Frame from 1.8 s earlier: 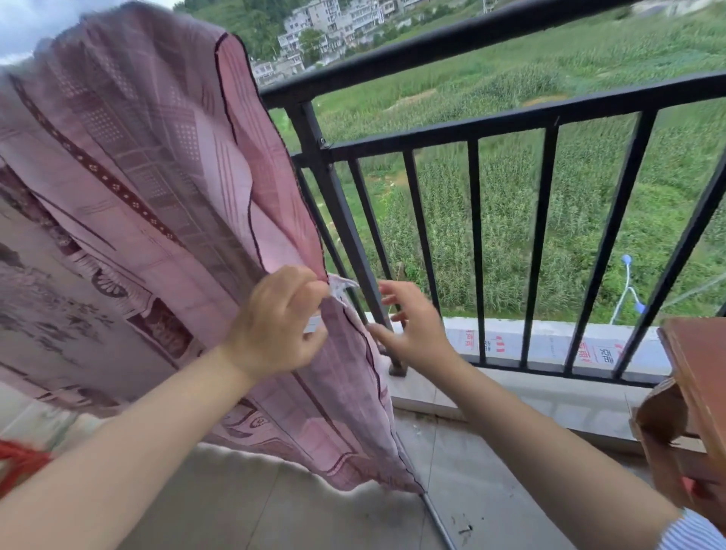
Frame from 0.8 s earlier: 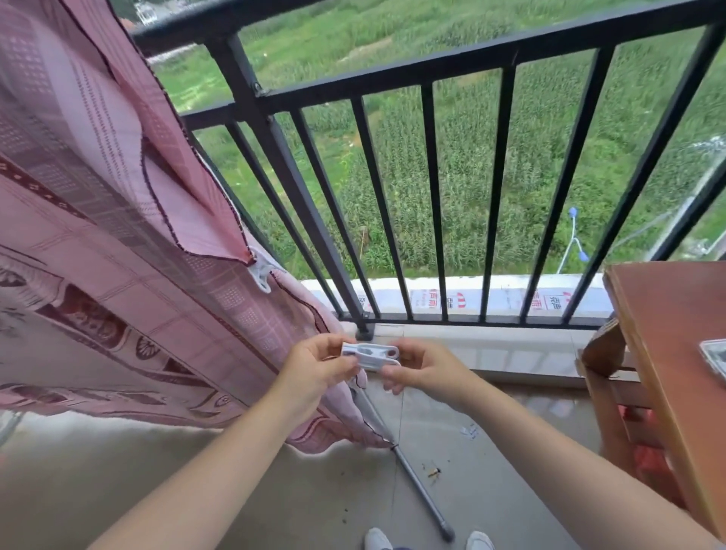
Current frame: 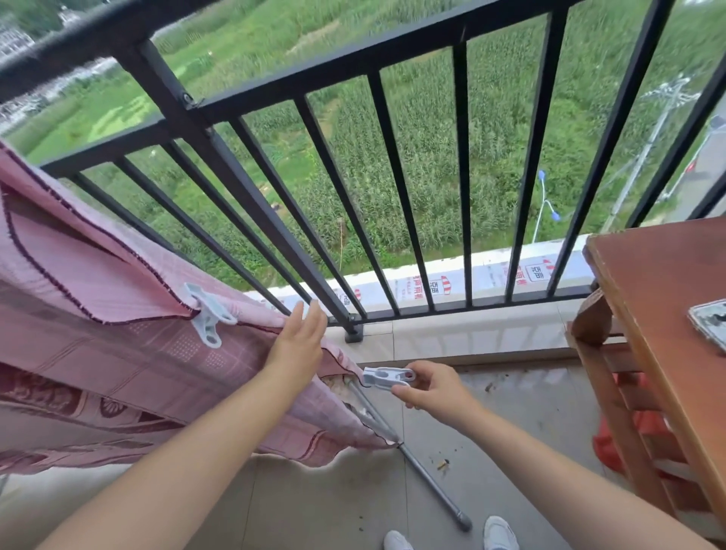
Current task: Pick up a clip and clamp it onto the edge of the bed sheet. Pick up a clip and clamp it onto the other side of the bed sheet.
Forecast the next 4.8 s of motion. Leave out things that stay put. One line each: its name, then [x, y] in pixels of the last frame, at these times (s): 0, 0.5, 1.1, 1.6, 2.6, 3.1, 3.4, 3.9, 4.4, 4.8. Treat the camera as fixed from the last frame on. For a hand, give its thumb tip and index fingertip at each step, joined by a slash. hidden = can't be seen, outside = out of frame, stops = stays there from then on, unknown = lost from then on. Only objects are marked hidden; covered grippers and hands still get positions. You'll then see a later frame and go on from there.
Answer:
pink patterned bed sheet: [136, 352] [147, 362] [121, 364] outside hidden hidden hidden hidden [77, 262] [77, 262]
light gray plastic clip: [387, 378] [355, 368] [344, 372] [315, 401] hidden hidden hidden hidden hidden outside
left hand: [311, 343]/[311, 328] [307, 360]/[304, 374] [314, 366]/[315, 377] [267, 407]/[273, 416] outside outside outside unknown
right hand: [391, 388]/[399, 387] [360, 372]/[375, 366] [348, 377]/[352, 360] [346, 386]/[343, 373] unknown

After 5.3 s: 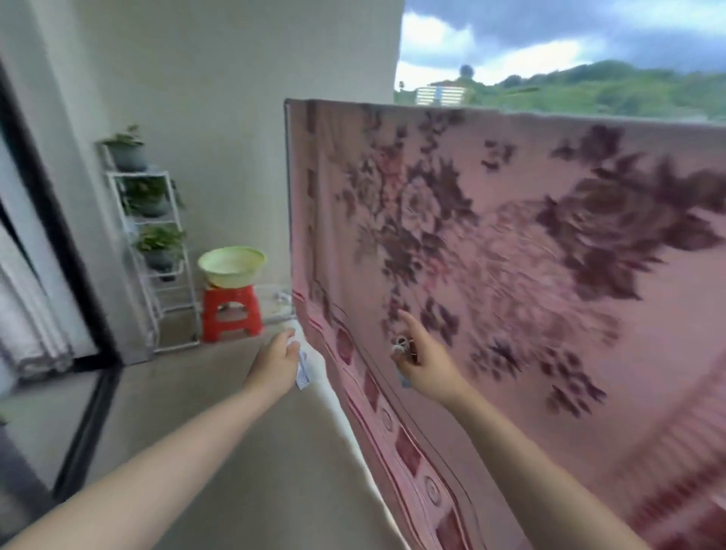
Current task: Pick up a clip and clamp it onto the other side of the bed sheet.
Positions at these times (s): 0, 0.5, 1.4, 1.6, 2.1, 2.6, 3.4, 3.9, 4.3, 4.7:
pink patterned bed sheet: [522, 295] [522, 295] [303, 133] [304, 130] [292, 118] [302, 124] [290, 131] stops
light gray plastic clip: [301, 370] [207, 217] [276, 135] [284, 126] [282, 117] [281, 109] [280, 137] [288, 146] [289, 134] [284, 140]
light gray plastic clip: [403, 358] [276, 194] hidden hidden hidden hidden hidden hidden hidden hidden
left hand: [291, 339]/[293, 326] [202, 189]/[210, 198] [276, 111]/[278, 113] [291, 106]/[293, 107] [291, 88]/[290, 93] [289, 99]/[284, 101] [285, 125]/[291, 125] [292, 132]/[299, 133] [294, 126]/[290, 124] [291, 126]/[289, 126]
right hand: [394, 345]/[397, 311] [268, 194]/[269, 190] [288, 98]/[290, 100] [289, 96]/[294, 94] [295, 89]/[292, 90] [291, 89]/[300, 91] [287, 105]/[288, 103] [286, 142]/[291, 137] stops

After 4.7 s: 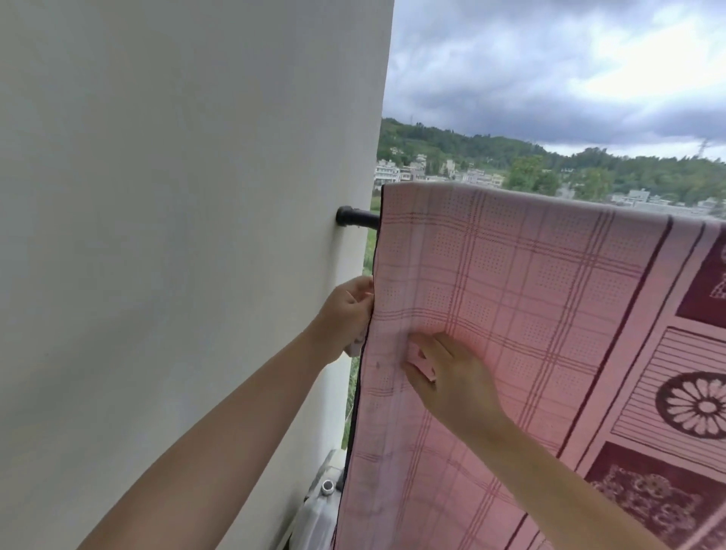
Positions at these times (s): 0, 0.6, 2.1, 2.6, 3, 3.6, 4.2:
pink patterned bed sheet: [544, 374] [497, 367] [497, 374] [497, 373] [486, 407] [475, 413] [478, 403]
light gray plastic clip: [354, 347] [359, 414] hidden hidden hidden hidden hidden
left hand: [380, 287]/[392, 294] [393, 375]/[401, 373] [374, 377]/[380, 384] [377, 383]/[374, 403] [355, 377]/[359, 403] [356, 389]/[362, 400] [381, 393]/[377, 379]
right hand: [407, 357]/[411, 347] [374, 398]/[396, 382] [407, 384]/[395, 374] [403, 395]/[391, 389] [391, 359]/[377, 352] [361, 353]/[362, 373] [406, 362]/[395, 370]

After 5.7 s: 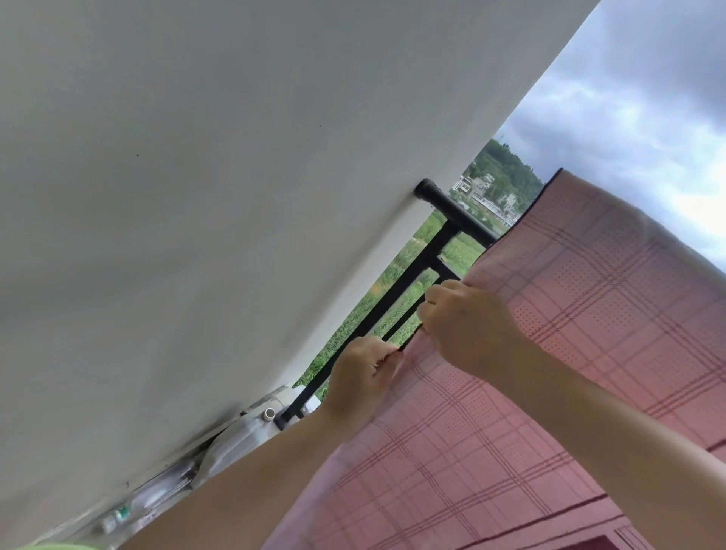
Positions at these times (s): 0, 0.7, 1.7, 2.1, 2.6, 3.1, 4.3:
pink patterned bed sheet: [522, 408] [527, 430] [518, 437] [506, 460] [432, 486] [408, 477] [417, 482]
light gray plastic clip: hidden hidden hidden [330, 427] [268, 426] [259, 421] [330, 422]
light gray plastic clip: hidden [485, 326] [409, 338] [408, 327] [412, 322] stops
left hand: [406, 345]/[398, 361] [392, 346]/[397, 337] [391, 349]/[397, 344] [335, 368]/[344, 362] [258, 419]/[260, 400] [258, 432]/[250, 414] [318, 437]/[316, 415]
right hand: [437, 335]/[432, 330] [456, 311]/[471, 309] [404, 332]/[381, 317] [421, 341]/[396, 312] [333, 414]/[332, 392] [348, 404]/[347, 415] [364, 404]/[363, 421]

